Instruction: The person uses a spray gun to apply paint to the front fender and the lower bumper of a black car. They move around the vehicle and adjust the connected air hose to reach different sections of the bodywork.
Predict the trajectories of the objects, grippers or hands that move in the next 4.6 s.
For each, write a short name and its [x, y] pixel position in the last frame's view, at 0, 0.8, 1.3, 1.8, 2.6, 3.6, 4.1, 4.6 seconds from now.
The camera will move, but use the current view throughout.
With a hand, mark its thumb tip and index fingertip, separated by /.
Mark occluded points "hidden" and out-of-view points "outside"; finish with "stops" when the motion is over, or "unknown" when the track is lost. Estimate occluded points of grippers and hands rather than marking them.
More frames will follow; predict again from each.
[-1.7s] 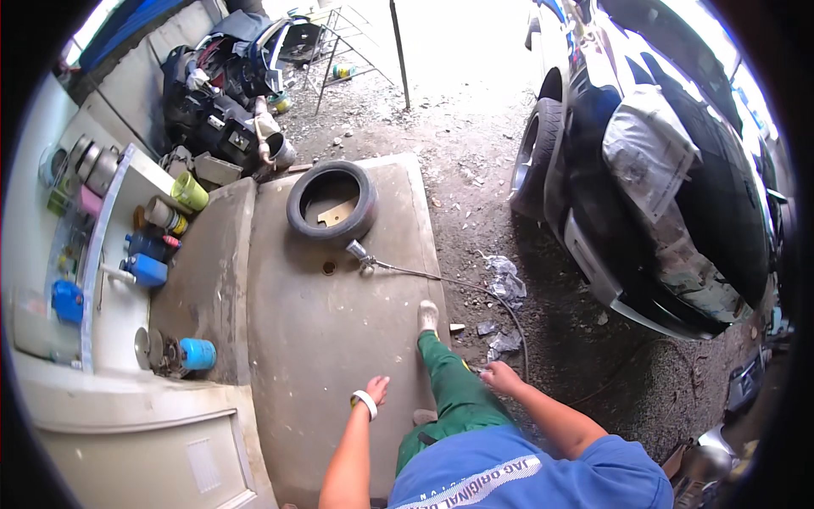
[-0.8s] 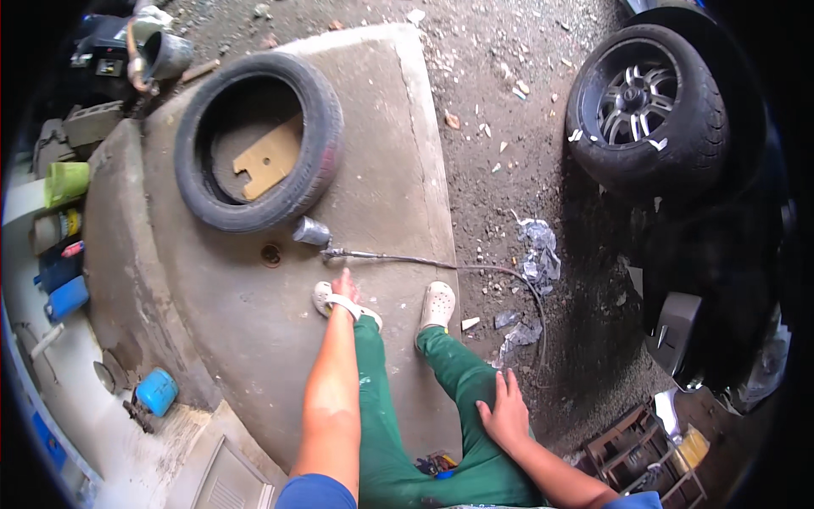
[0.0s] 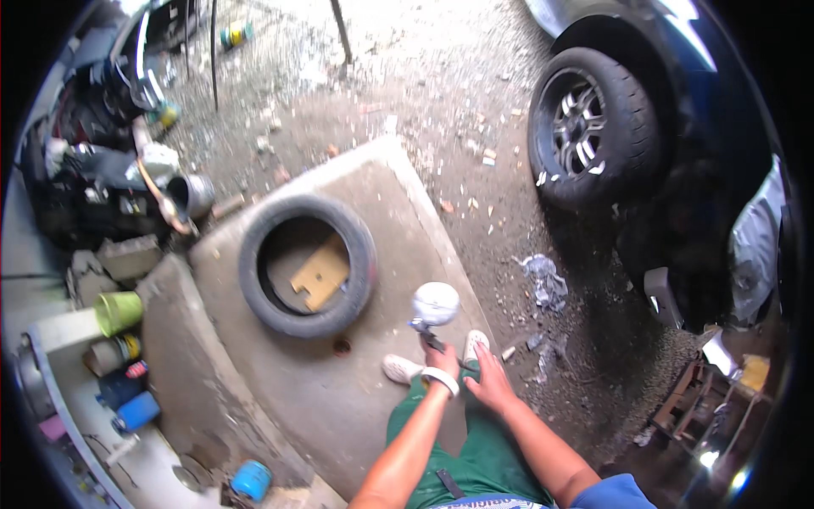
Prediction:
silver paint spray gun: [431, 318] [647, 273] [634, 283] [675, 187] [666, 147] [659, 175] [681, 147] [664, 190]
thin air hose: hidden hidden hidden hidden [557, 218] hidden hidden [497, 148]
left hand: [449, 343]/[423, 330] [579, 287]/[580, 285] [573, 239]/[569, 254] [610, 140]/[608, 156] [607, 96]/[607, 111] [609, 107]/[604, 115] [622, 94]/[623, 103] [619, 119]/[611, 128]
right hand: [469, 378]/[481, 345] [639, 258]/[623, 254] [642, 251]/[623, 242] [675, 143]/[653, 143] [668, 107]/[653, 123] [660, 131]/[647, 140] [678, 111]/[669, 120] [670, 148]/[655, 162]

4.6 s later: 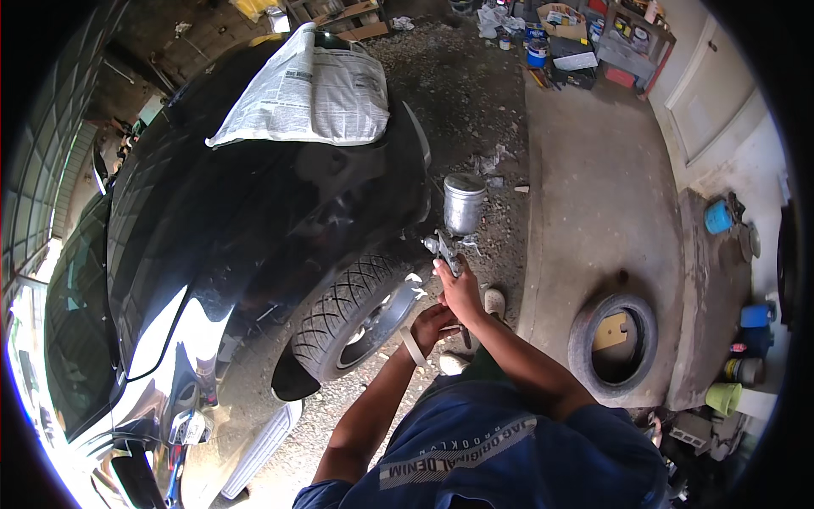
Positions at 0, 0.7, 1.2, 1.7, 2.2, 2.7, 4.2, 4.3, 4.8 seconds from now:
silver paint spray gun: [453, 234] [393, 264] [441, 242] [406, 233] [450, 204] [413, 207] [422, 168] [419, 168] [439, 149]
thin air hose: [467, 338] [446, 293] [454, 340] [450, 215] [479, 304] [453, 191] [468, 185] [468, 183] [494, 241]
left hand: [450, 311]/[459, 308] [418, 341]/[421, 333] [422, 346]/[429, 337] [434, 353]/[435, 344] [433, 345]/[434, 337] [437, 338]/[437, 331] [445, 308]/[444, 302] [444, 305]/[443, 299] [449, 297]/[447, 292]
right hand: [436, 262]/[442, 259] [388, 300]/[395, 294] [426, 271]/[431, 268] [409, 265]/[411, 261] [442, 229]/[447, 228] [415, 235]/[415, 235] [427, 192]/[426, 192] [423, 191]/[422, 191] [435, 170]/[440, 175]

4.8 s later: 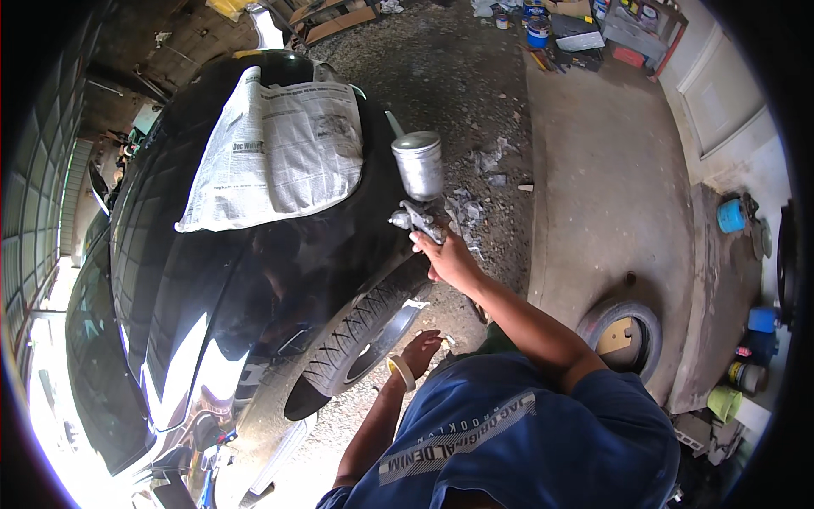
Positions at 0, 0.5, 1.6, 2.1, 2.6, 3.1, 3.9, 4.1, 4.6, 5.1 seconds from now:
silver paint spray gun: [418, 204] [417, 192] [441, 153] [459, 272] [407, 325] [413, 308] [460, 248] [458, 245] [439, 281] [446, 266]
thin air hose: [478, 309] [472, 298] [501, 268] [483, 285] [451, 319] [448, 293] [447, 327] [455, 324] [466, 282] [479, 334]
left hand: [439, 342]/[439, 333] [441, 336]/[441, 326] [451, 343]/[447, 334] [454, 384]/[454, 376] [444, 417]/[444, 409] [475, 421]/[476, 405] [498, 405]/[495, 387] [500, 402]/[498, 382] [464, 415]/[457, 400] [461, 412]/[453, 400]
right hand: [414, 235]/[422, 231] [414, 221]/[421, 216] [441, 185]/[449, 182] [451, 301]/[454, 294] [399, 355]/[401, 342] [398, 334]/[403, 323] [449, 260]/[450, 261] [450, 259]/[453, 258] [442, 308]/[446, 303] [448, 290]/[449, 290]

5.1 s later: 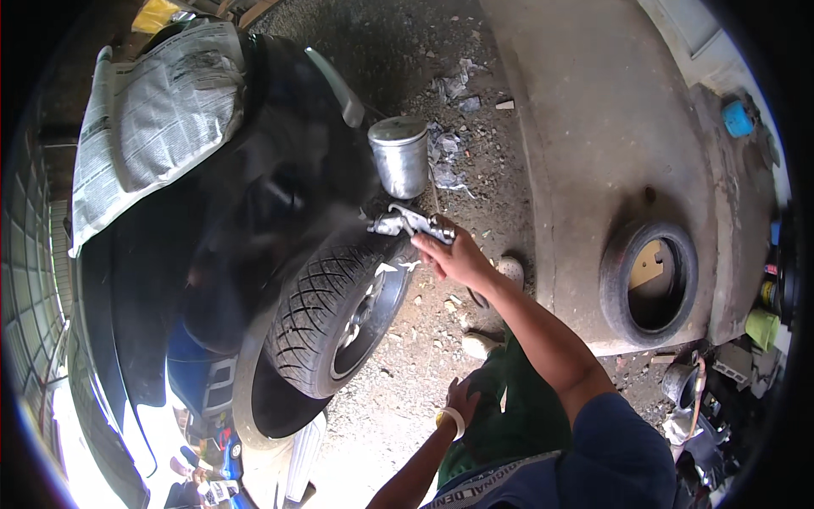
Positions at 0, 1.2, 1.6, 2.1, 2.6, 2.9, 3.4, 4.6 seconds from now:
silver paint spray gun: [404, 206] [413, 159] [382, 187] [421, 140] [400, 134] [365, 154] [410, 119] [398, 93]
thin air hose: [476, 298] [474, 252] [488, 279] [478, 245] [473, 237] [480, 242] [471, 234] [470, 220]
right hand: [414, 241]/[417, 240] [418, 187]/[426, 188] [406, 219]/[408, 223] [420, 164]/[428, 170] [404, 161]/[415, 166] [382, 186]/[386, 185] [409, 147]/[415, 153] [397, 118]/[406, 131]

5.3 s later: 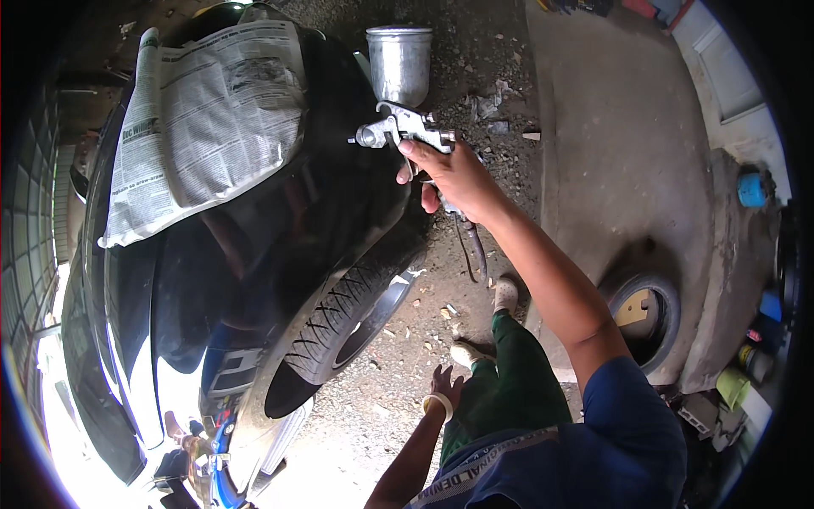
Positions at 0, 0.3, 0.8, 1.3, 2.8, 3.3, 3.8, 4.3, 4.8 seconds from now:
silver paint spray gun: [402, 112] [422, 110] [418, 96] [396, 74] [418, 58] [368, 20] [432, 34] [474, 1] [460, 1]
thin air hose: [473, 272] [474, 268] [475, 261] [471, 253] [487, 186] [467, 125] [493, 131] [520, 82] [536, 100]
right hand: [403, 148]/[403, 153] [418, 139]/[421, 148] [411, 120]/[415, 131] [393, 102]/[398, 110] [414, 73]/[421, 85] [377, 37]/[382, 51] [438, 52]/[440, 62] [497, 12]/[498, 25] [484, 19]/[490, 29]

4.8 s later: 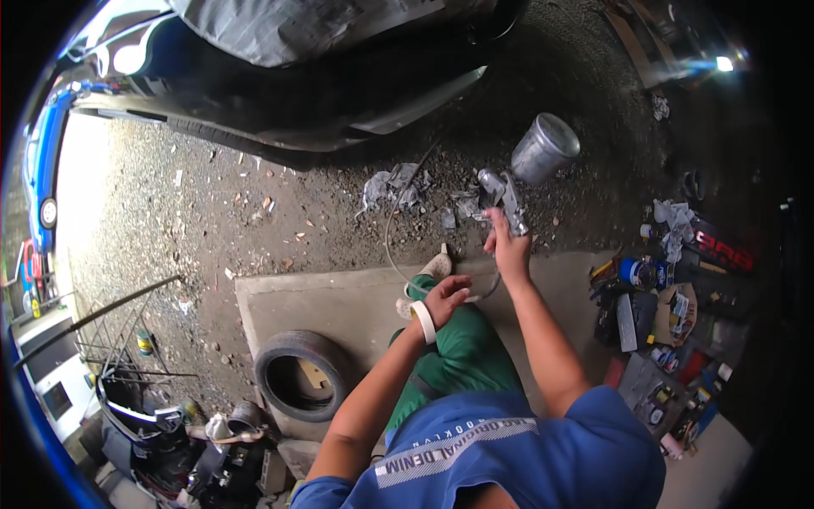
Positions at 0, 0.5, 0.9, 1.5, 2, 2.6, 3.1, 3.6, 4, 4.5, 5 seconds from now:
silver paint spray gun: [519, 186] [461, 150] [461, 119] [547, 73] [528, 83] [548, 67] [541, 64] [536, 64] [533, 48] [557, 75] [540, 44]
thin air hose: [394, 263] [394, 270] [419, 245] [457, 223] [455, 215] [452, 203] [452, 207] [461, 201] [449, 209] [450, 211] [515, 162]
left hand: [465, 292]/[467, 280] [437, 300]/[437, 290] [462, 299]/[459, 291] [482, 290]/[477, 283] [512, 199]/[508, 192] [542, 145]/[537, 136] [541, 132]/[543, 130] [542, 136]/[548, 132] [537, 131]/[542, 128] [553, 171]/[555, 165] [544, 182]/[537, 173]
right hand: [491, 212]/[484, 217] [446, 182]/[452, 175] [455, 149]/[462, 142] [536, 91]/[540, 95] [518, 106]/[521, 107] [537, 85]/[535, 90] [530, 79]/[526, 90] [525, 85]/[525, 93] [521, 67]/[517, 77] [552, 97]/[537, 98] [538, 59]/[526, 64]

